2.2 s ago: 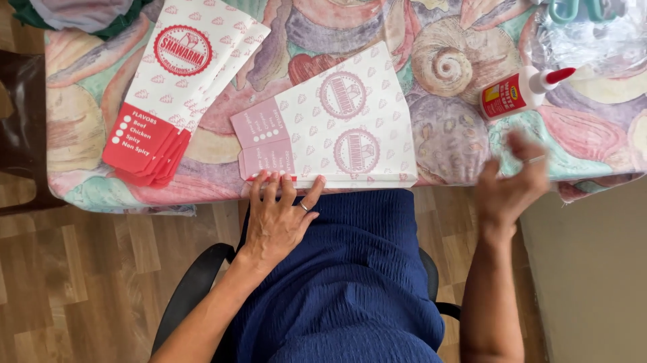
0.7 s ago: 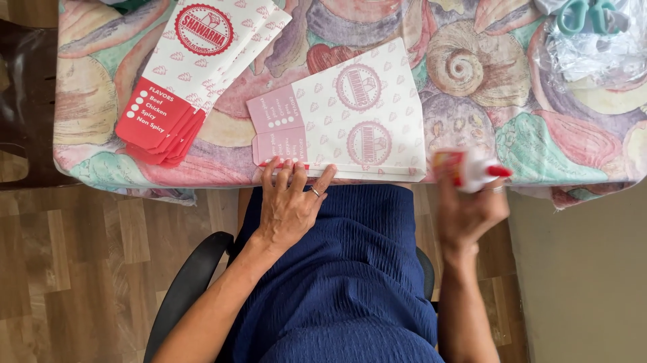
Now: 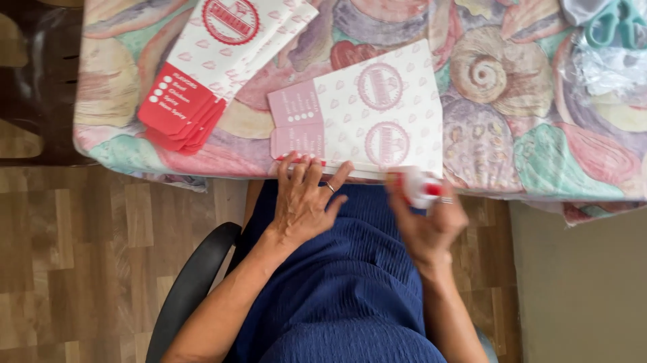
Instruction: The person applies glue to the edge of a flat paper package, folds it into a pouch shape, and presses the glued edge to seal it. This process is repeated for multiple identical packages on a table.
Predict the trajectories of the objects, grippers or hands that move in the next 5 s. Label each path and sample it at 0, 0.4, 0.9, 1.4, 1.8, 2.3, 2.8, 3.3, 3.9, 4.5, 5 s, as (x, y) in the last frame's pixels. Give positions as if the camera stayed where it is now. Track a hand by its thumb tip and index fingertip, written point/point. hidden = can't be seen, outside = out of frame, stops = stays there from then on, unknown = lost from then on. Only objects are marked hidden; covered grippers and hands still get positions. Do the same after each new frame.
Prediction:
white glue bottle with red cap: (417, 189) (338, 163) (356, 172) (231, 150) (263, 152) (222, 136) stops
red and white shawarma paper package: (364, 119) (363, 122) (362, 119) (363, 120) (364, 122) (357, 121) (358, 118) (360, 106) (357, 110) (359, 126) (362, 130)
left hand: (344, 197)/(349, 163) (338, 178)/(318, 140) (359, 171)/(346, 150) (256, 145)/(231, 136) (280, 153)/(259, 140) (248, 147)/(181, 143) (347, 186)/(346, 175) (356, 182)/(345, 157) (355, 177)/(343, 151) stops
right hand: (398, 184)/(424, 178) (326, 175)/(343, 152) (362, 185)/(362, 179) (359, 185)/(358, 171) (361, 185)/(358, 172) (365, 179)/(356, 173) (362, 174)/(367, 173) (355, 159)/(363, 163) (351, 49)/(351, 48) (358, 147)/(358, 149) (351, 155)/(354, 153)

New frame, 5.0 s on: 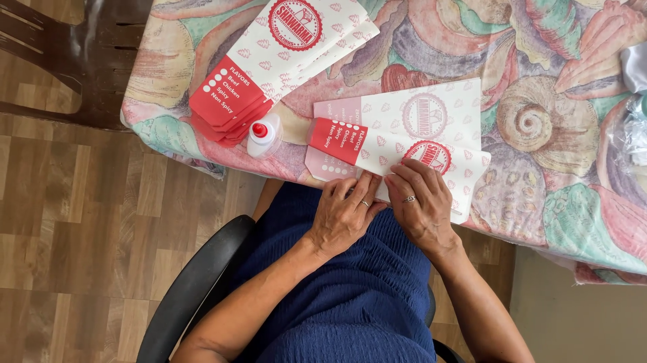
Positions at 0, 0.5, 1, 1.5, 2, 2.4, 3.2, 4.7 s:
white glue bottle with red cap: (264, 136) (264, 136) (264, 136) (264, 136) (264, 136) (264, 136) (264, 136) (341, 105)
left hand: (385, 200)/(380, 173) (385, 197)/(379, 176) (355, 160)/(352, 162) (357, 160)/(352, 162) (359, 161)/(359, 163) (362, 163)/(364, 165) (386, 207)/(392, 171) (365, 188)/(395, 173)
right hand: (386, 178)/(389, 178) (384, 176)/(386, 177) (400, 181)/(398, 182) (445, 205)/(443, 206) (444, 202)/(446, 201) (449, 207)/(447, 207) (428, 215)/(423, 199) (329, 129)/(329, 101)

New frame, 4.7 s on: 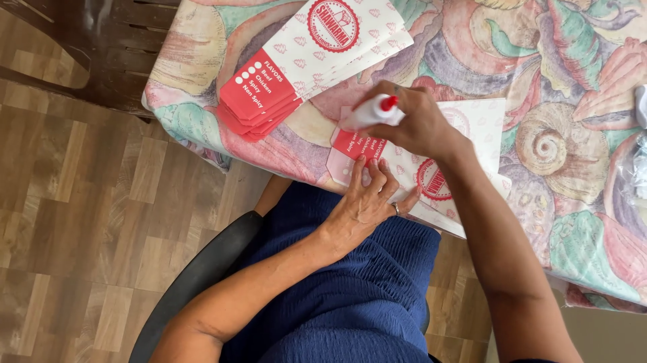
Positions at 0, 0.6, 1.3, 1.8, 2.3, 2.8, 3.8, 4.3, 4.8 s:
white glue bottle with red cap: (371, 114) (474, 149) (532, 181) (413, 133) (386, 128) (565, 186) (586, 203) stops
red and white shawarma paper package: (414, 171) (415, 168) (415, 167) (413, 172) (416, 169) (416, 170) (303, 50) (308, 55) (308, 55)
red and white shawarma paper package: (457, 129) (457, 129) (457, 129) (457, 129) (457, 129) (457, 129) (457, 129) (443, 172) (441, 168)
left hand: (383, 199)/(416, 186) (376, 195)/(417, 187) (377, 195)/(419, 186) (373, 197)/(419, 188) (378, 197)/(417, 191) (394, 210)/(417, 188) (275, 38)/(280, 30) (365, 132)/(347, 105) (375, 197)/(363, 192)
right hand: (359, 138)/(362, 109) (448, 165)/(454, 139) (500, 189)/(517, 168) (395, 152)/(411, 130) (366, 144)/(384, 129) (529, 175)/(572, 169) (548, 212)/(572, 225) (449, 230)/(453, 228) (454, 222)/(453, 224)

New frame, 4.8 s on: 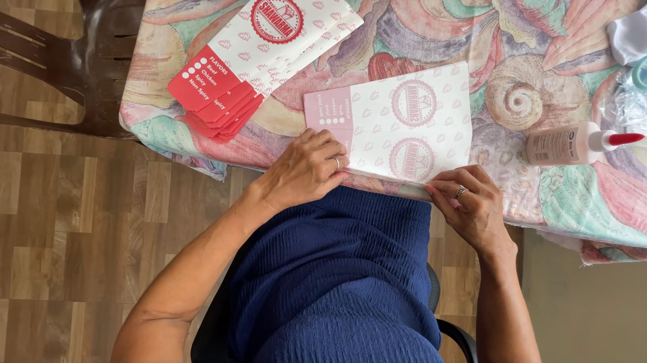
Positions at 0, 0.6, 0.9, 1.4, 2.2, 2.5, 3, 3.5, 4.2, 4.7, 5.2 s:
left hand: (348, 172)/(336, 169) (344, 161)/(343, 160) (324, 167)/(327, 155) (311, 164)/(313, 164) (313, 176)/(314, 165) (313, 172)/(308, 155) (314, 174)/(313, 160) (314, 172)/(301, 143) (317, 175)/(308, 162) (318, 169)/(318, 168) (319, 171)/(313, 169)
right hand: (430, 185)/(430, 188) (368, 176)/(370, 171) (366, 175)/(369, 176) (366, 180)/(366, 182) (363, 185)/(367, 182) (364, 185)/(367, 181) (366, 184)/(370, 180) (366, 185)/(370, 181) (363, 183)/(367, 182) (362, 184)/(366, 179) (367, 180)/(371, 183)

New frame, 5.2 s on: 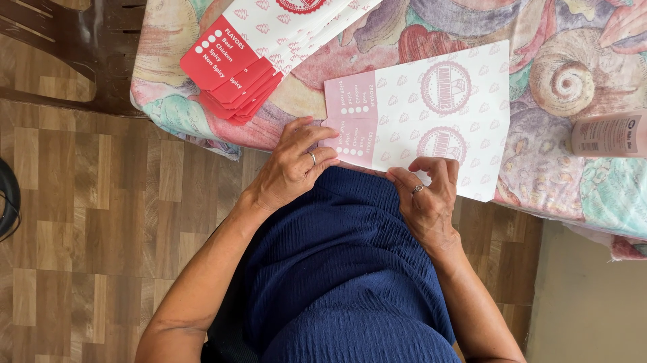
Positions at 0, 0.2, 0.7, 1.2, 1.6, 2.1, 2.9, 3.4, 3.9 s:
left hand: (340, 158)/(333, 156) (341, 152)/(332, 154) (343, 146)/(329, 149) (357, 159)/(357, 157) (343, 175)/(364, 156) (368, 192)/(398, 166) (363, 173)/(432, 169) (368, 172)/(441, 169) (371, 173)/(440, 166)
right hand: (391, 169)/(395, 172) (391, 165)/(395, 171) (390, 161)/(400, 162) (393, 162)/(399, 162) (403, 164)/(409, 165) (422, 170)/(429, 170) (453, 176)/(456, 179) (447, 183)/(457, 176) (478, 177)/(483, 183)

